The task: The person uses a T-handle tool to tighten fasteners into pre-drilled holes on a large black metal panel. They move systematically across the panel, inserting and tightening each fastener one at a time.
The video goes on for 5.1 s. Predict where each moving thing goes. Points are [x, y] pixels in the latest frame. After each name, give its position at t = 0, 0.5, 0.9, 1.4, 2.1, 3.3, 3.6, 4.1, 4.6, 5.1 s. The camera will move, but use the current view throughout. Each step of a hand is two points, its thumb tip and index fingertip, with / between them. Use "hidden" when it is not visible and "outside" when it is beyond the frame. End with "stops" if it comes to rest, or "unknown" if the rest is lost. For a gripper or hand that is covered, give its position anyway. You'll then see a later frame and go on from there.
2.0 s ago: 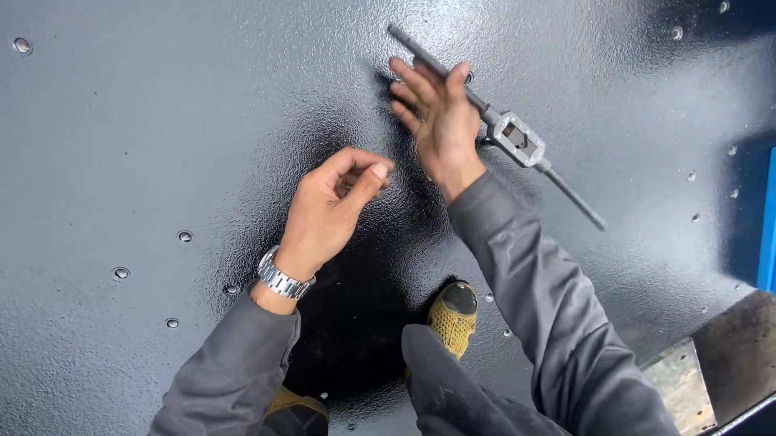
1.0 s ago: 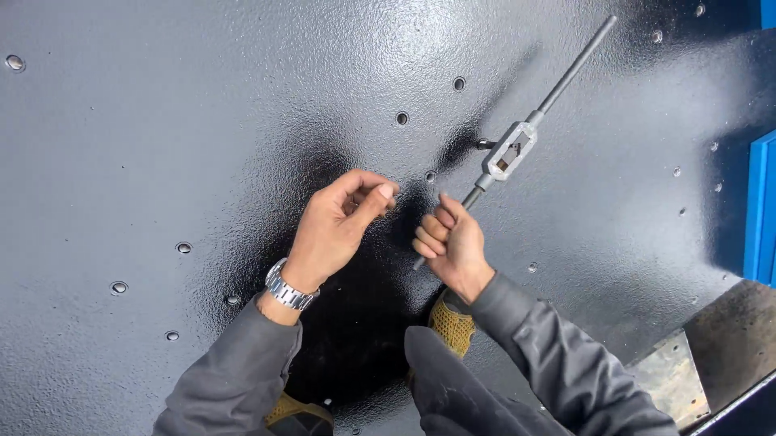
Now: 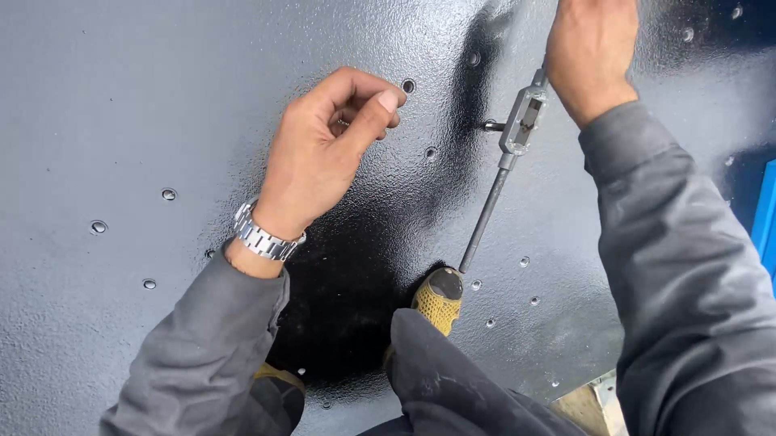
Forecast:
metal T-handle tap wrench: [524, 120] [509, 141] [534, 130] [526, 128] [522, 121] [522, 130] [522, 136] [518, 133] [518, 99] [462, 72]
left hand: [390, 101]/[395, 103] [393, 108]/[394, 108] [373, 100]/[378, 100] [393, 124]/[395, 127] [396, 119]/[403, 119] [318, 94]/[329, 96] [336, 105]/[345, 108] [360, 141]/[362, 142] [287, 94]/[297, 96] [261, 86]/[276, 88]
right hand: [570, 19]/[566, 22] [475, 42]/[478, 49] [582, 159]/[584, 158] [529, 162]/[534, 165] [534, 84]/[551, 98] [507, 141]/[485, 134] [514, 148]/[515, 140] [501, 133]/[518, 104] [496, 122]/[478, 102] [432, 87]/[432, 74]

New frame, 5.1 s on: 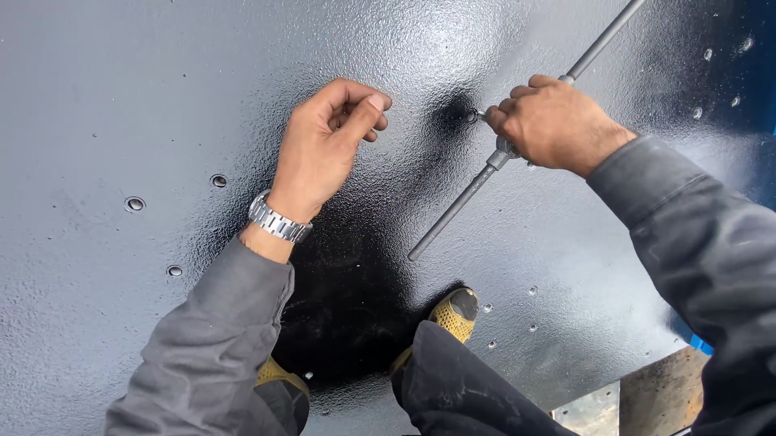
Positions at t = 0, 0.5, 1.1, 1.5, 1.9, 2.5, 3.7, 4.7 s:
metal T-handle tap wrench: [533, 117] [503, 113] [501, 122] [504, 116] [522, 119] [504, 111] [509, 119] [521, 124]
left hand: [378, 103]/[385, 106] [360, 100]/[366, 105] [453, 213]/[434, 197] [393, 101]/[370, 62] [465, 112]/[457, 97] [436, 112]/[419, 99] [386, 221]/[435, 224] [361, 96]/[368, 40]
right hand: [504, 126]/[501, 113] [494, 125]/[489, 115] [501, 91]/[534, 95] [578, 140]/[594, 149] [406, 185]/[407, 151] [473, 236]/[463, 253] [596, 264]/[604, 253] [602, 224]/[612, 214]

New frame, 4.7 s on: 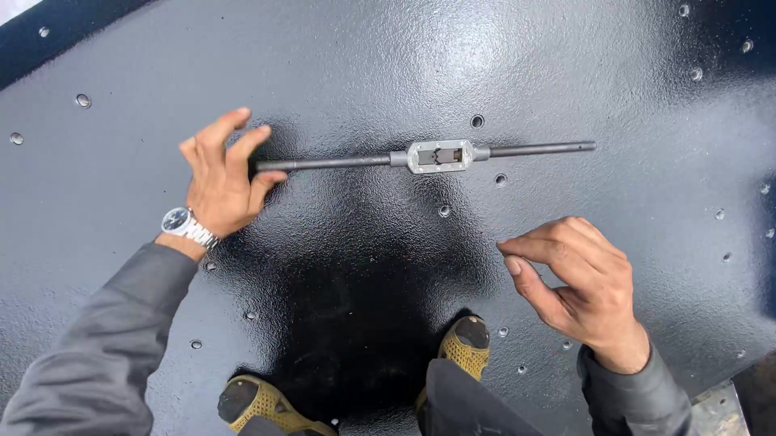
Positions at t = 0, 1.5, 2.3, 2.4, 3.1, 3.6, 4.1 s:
metal T-handle tap wrench: [439, 156] [441, 158] [443, 152] [433, 148] [420, 151] [424, 154] [434, 165]
left hand: [280, 173]/[263, 131] [384, 59]/[377, 20] [427, 252]/[401, 236] [464, 282]/[449, 253] [496, 228]/[513, 178] [477, 238]/[505, 197] [419, 195]/[443, 134]
right hand: [503, 251]/[505, 242] [541, 309]/[545, 302] [517, 291]/[519, 283] [507, 284]/[509, 276] [489, 291]/[487, 288] [510, 289]/[508, 285] [505, 285]/[507, 279]

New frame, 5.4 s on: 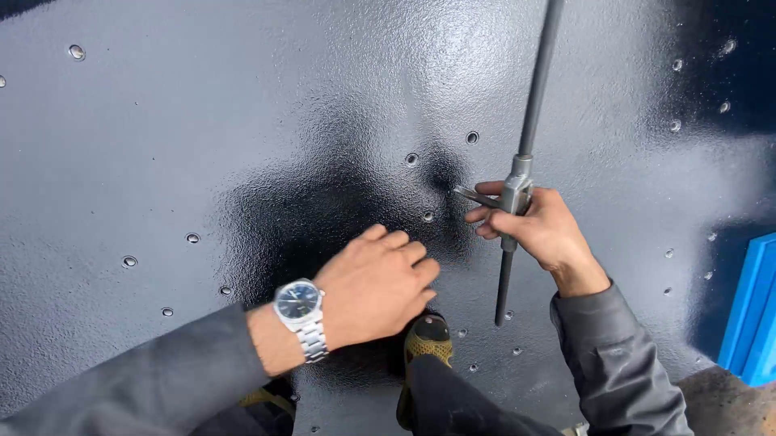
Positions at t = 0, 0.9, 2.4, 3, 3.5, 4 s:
metal T-handle tap wrench: [517, 197] [507, 156] [497, 153] [502, 152] [492, 138] [500, 150]
left hand: [426, 301]/[416, 282] [331, 176]/[331, 166] [311, 125]/[311, 124] [311, 109]/[308, 107] [320, 109]/[317, 111] [320, 107]/[320, 112]
right hand: [493, 217]/[481, 189] [498, 157]/[476, 134] [486, 173]/[480, 138] [551, 174]/[585, 146] [384, 162]/[387, 132] [529, 204]/[520, 231]

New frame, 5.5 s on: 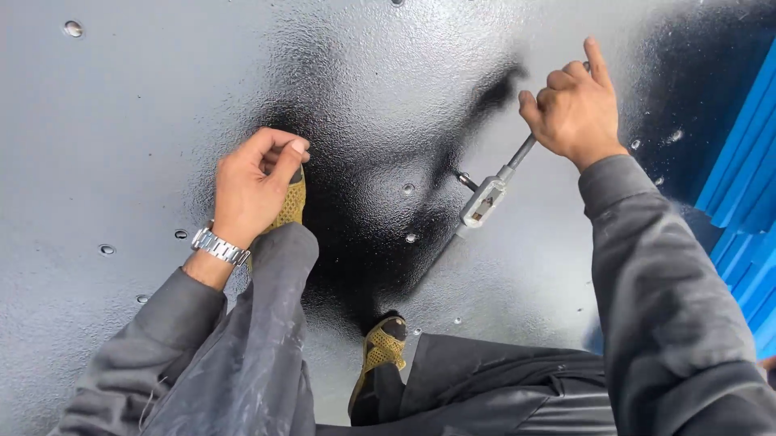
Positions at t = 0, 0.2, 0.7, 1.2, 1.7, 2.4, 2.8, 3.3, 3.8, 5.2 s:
metal T-handle tap wrench: [484, 201] [488, 196] [490, 205] [483, 204] [484, 200] [494, 194] [497, 197] [446, 171] [420, 160] [432, 2]
left hand: [302, 146]/[303, 148] [304, 137]/[306, 138] [321, 150]/[320, 151] [319, 138]/[318, 139] [320, 153]/[319, 151] [318, 163]/[317, 160] [325, 163]/[324, 160] [322, 164]/[321, 162] [310, 157]/[309, 156] outside
right hand: [522, 96]/[547, 111] [529, 217]/[540, 221] [450, 94]/[436, 131] [539, 104]/[584, 51] [545, 191]/[552, 162] [455, 272]/[460, 267] [459, 231]/[464, 225] [457, 174]/[463, 171] [402, 163]/[410, 145] outside

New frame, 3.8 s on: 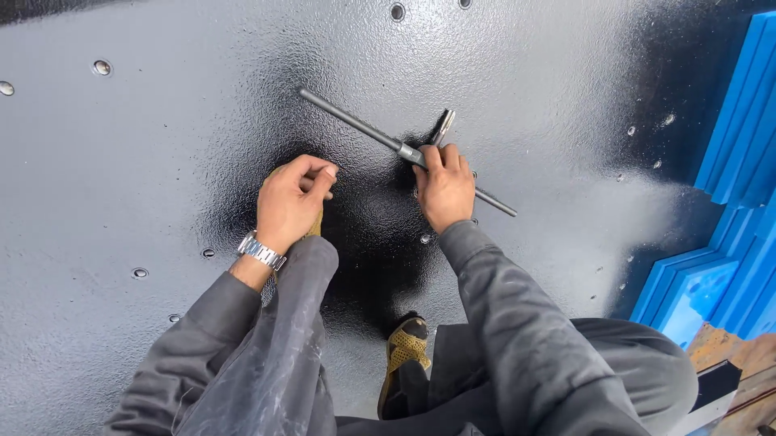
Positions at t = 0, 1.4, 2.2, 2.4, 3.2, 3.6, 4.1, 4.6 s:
metal T-handle tap wrench: [434, 165] [440, 19] [427, 31] [409, 21] [439, 8] outside outside [413, 36]
left hand: [335, 170]/[333, 169] outside outside outside [372, 44]/[366, 40] [348, 6]/[341, 33] outside [307, 29]/[305, 7]
right hand: [417, 168]/[424, 151] [428, 9]/outside [417, 50]/outside [395, 42]/outside [405, 14]/[412, 26] outside [404, 20]/outside outside/[482, 48]

